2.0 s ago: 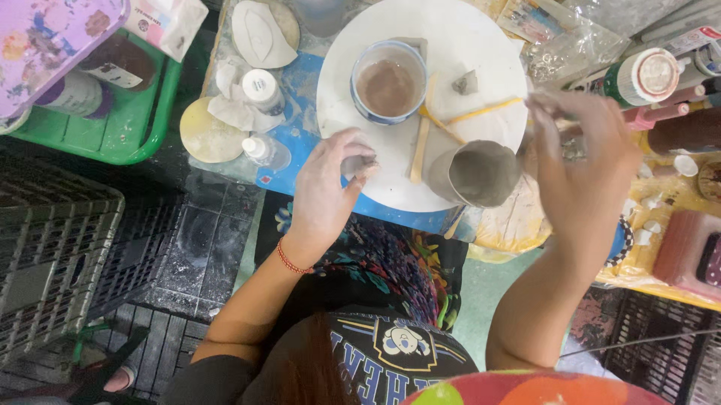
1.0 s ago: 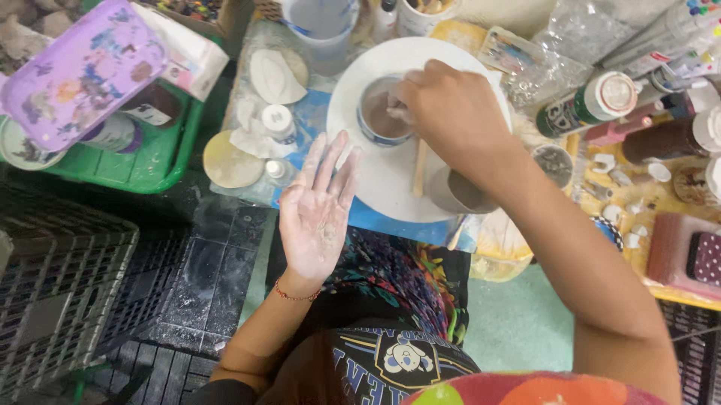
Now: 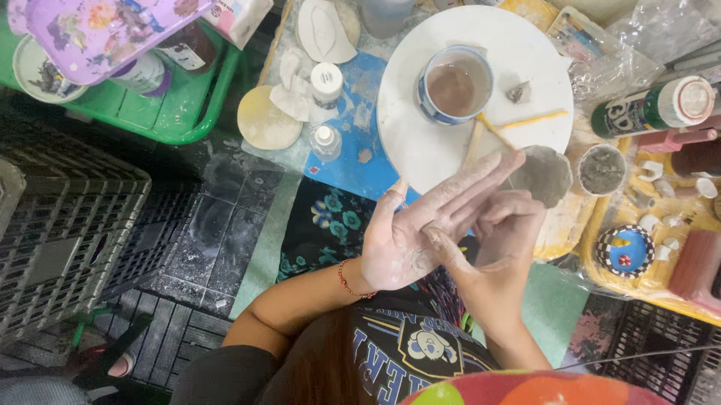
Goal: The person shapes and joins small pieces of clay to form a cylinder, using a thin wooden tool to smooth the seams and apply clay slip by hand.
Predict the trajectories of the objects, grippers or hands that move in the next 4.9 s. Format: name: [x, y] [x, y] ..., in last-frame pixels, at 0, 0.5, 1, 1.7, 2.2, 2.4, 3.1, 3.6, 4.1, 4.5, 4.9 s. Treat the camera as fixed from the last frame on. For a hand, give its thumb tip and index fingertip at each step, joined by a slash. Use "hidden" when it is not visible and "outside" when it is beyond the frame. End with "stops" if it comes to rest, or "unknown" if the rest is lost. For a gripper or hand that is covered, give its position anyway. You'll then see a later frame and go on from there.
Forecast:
small flattened gray clay piece: [429, 230] [428, 231] [433, 228] [439, 233] [445, 232] [446, 232] [444, 231] [444, 231] [441, 244] [438, 230] [444, 236]
left hand: [399, 176]/[491, 163] [391, 173]/[499, 166] [419, 164]/[501, 160] [413, 176]/[505, 167] [431, 170]/[505, 157] [426, 168]/[499, 153] [469, 230]/[492, 150] [447, 203]/[498, 163] [443, 192]/[507, 165] [431, 190]/[504, 168] [428, 177]/[489, 152]
right hand: [433, 234]/[488, 201] [433, 234]/[426, 206] [443, 241]/[441, 189] [439, 236]/[445, 199] [449, 235]/[449, 192] [456, 239]/[464, 192] [467, 236]/[483, 179] [456, 228]/[455, 190] [440, 244]/[447, 200] [441, 235]/[443, 206] [439, 253]/[438, 211]

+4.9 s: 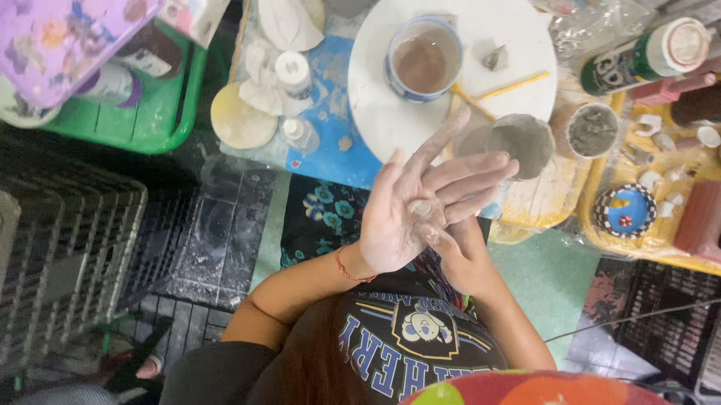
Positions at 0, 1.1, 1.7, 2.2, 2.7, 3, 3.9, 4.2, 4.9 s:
small flattened gray clay piece: [421, 209] [495, 252] [502, 279] [501, 266] [493, 270] [486, 256] [478, 249] [482, 250] [496, 264]
left hand: [397, 150]/[462, 117] [524, 245]/[579, 192] [555, 296]/[592, 201] [544, 270]/[578, 194] [536, 276]/[567, 188] [516, 256]/[564, 197] [487, 216]/[543, 201] [487, 213]/[541, 195] [501, 233]/[562, 225]
right hand: [425, 228]/[422, 185] [492, 249]/[504, 209] [496, 264]/[519, 216] [492, 257]/[502, 215] [495, 267]/[506, 211] [484, 249]/[497, 207] [471, 245]/[528, 221] [466, 247]/[493, 248] [478, 261]/[496, 251]

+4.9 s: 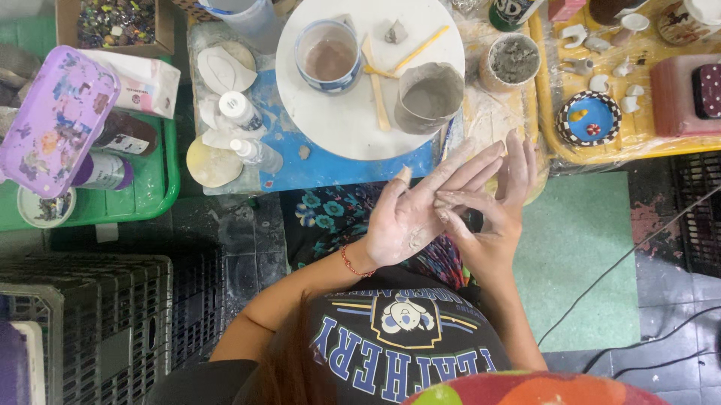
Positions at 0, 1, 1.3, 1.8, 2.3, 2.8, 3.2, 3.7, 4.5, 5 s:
small flattened gray clay piece: [438, 202] [443, 217] [446, 213] [453, 205] [454, 210] [454, 214] [452, 221] [449, 229] [451, 206] [448, 213]
tiny gray clay bit: hidden hidden [436, 210] [415, 180] [391, 146] [364, 108] stops
left hand: [406, 165]/[476, 141] [427, 224]/[441, 212] [426, 211]/[437, 203] [358, 133]/[357, 102] [363, 137]/[364, 106] [415, 174]/[437, 151] [440, 161]/[485, 147] [436, 148]/[495, 149] [441, 151]/[509, 139] [444, 155]/[507, 148]
right hand: [434, 210]/[443, 193] [450, 225]/[453, 214] [455, 213]/[464, 210] [459, 207]/[471, 202] [465, 200]/[462, 186] [461, 217]/[471, 213] [471, 219]/[474, 190] [459, 232]/[473, 225] [454, 210]/[476, 203] [454, 216]/[474, 207]

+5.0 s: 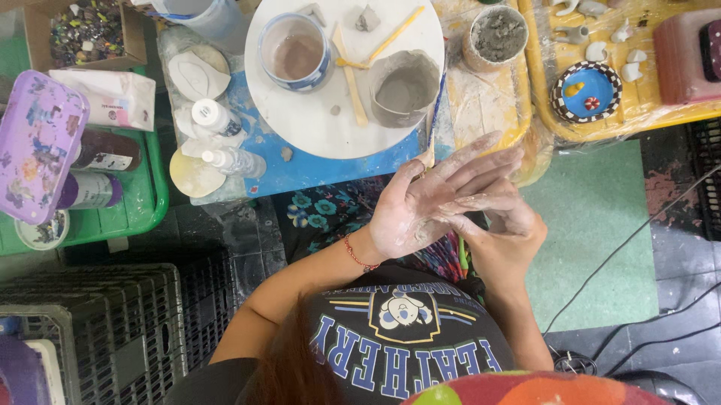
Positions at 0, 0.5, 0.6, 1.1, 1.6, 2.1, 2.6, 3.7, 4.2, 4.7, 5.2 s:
small flattened gray clay piece: [436, 211] [447, 207] [450, 209] [449, 208] [439, 205] [435, 205] [433, 202] [433, 205] [436, 209] [431, 198] [425, 186]
left hand: [423, 153]/[495, 138] [429, 166]/[482, 163] [427, 170]/[475, 166] [411, 181]/[439, 167] [404, 182]/[431, 164] [421, 213]/[428, 175] [416, 208]/[424, 191] [424, 209]/[429, 194] [430, 216]/[433, 195] [418, 202]/[429, 188] [414, 189]/[433, 182]
right hand: [445, 213]/[464, 203] [458, 210]/[474, 197] [460, 210]/[471, 204] [454, 209]/[463, 196] [456, 206]/[461, 198] [447, 207]/[451, 201] [436, 214]/[446, 200] [435, 213]/[441, 200] [440, 207]/[447, 201] [438, 207]/[444, 197] [432, 206]/[434, 186]

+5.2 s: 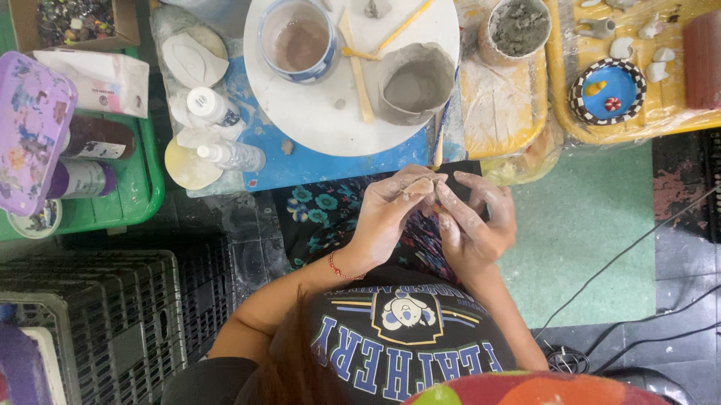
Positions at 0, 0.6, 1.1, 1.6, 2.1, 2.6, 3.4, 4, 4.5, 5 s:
small flattened gray clay piece: [435, 185] [438, 187] [445, 197] [442, 195] [422, 197] [439, 195] [471, 191] [449, 198] [441, 191] [440, 197]
left hand: [423, 188]/[442, 180] [428, 191]/[443, 186] [434, 203]/[445, 185] [428, 201]/[435, 185] [396, 185]/[403, 166] [385, 151]/[450, 159] [421, 174]/[449, 165] [439, 202]/[448, 190] [433, 196]/[430, 182] [431, 199]/[431, 186]
right hand: [440, 206]/[444, 185] [461, 206]/[466, 187] [450, 196]/[454, 187] [445, 195]/[453, 190] [483, 171]/[481, 163] [427, 204]/[438, 197] [478, 192]/[493, 178] [449, 201]/[460, 197] [441, 205]/[444, 185] [439, 197]/[445, 185]

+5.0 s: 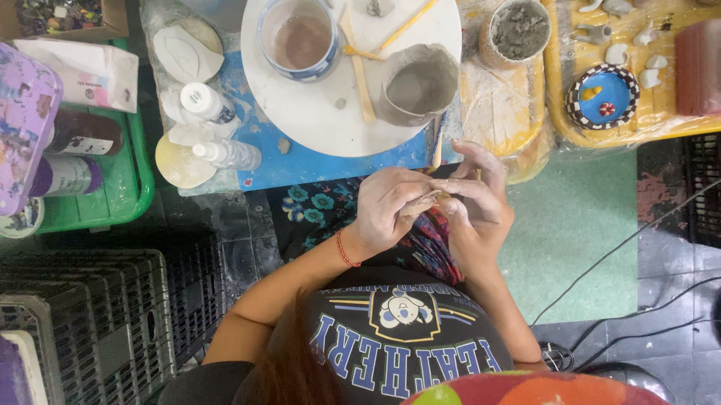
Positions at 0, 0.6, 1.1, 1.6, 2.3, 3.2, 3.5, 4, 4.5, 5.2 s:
small flattened gray clay piece: [440, 195] [424, 132] [415, 119] [415, 116] [418, 111] [435, 107] [437, 109] hidden hidden hidden
tiny gray clay bit: [340, 104] [340, 104] [340, 104] [340, 104] [340, 104] [340, 104] [340, 104] [340, 104] [340, 104] [360, 154]
left hand: [428, 197]/[429, 184] [409, 146]/[411, 77] [414, 131]/[428, 71] [411, 121]/[426, 65] [421, 120]/[425, 53] [427, 118]/[417, 48] [432, 119]/[415, 47] [266, 96]/[326, 26] [271, 138]/[288, 102] [354, 161]/[362, 154]
right hand: [436, 194]/[442, 183] [429, 136]/[435, 127] [418, 127]/[428, 117] [417, 126]/[430, 101] [445, 116]/[455, 95] [460, 114]/[458, 103] [467, 121]/[465, 110] [425, 158]/[442, 155] [352, 146]/[352, 121] [362, 163]/[369, 148]

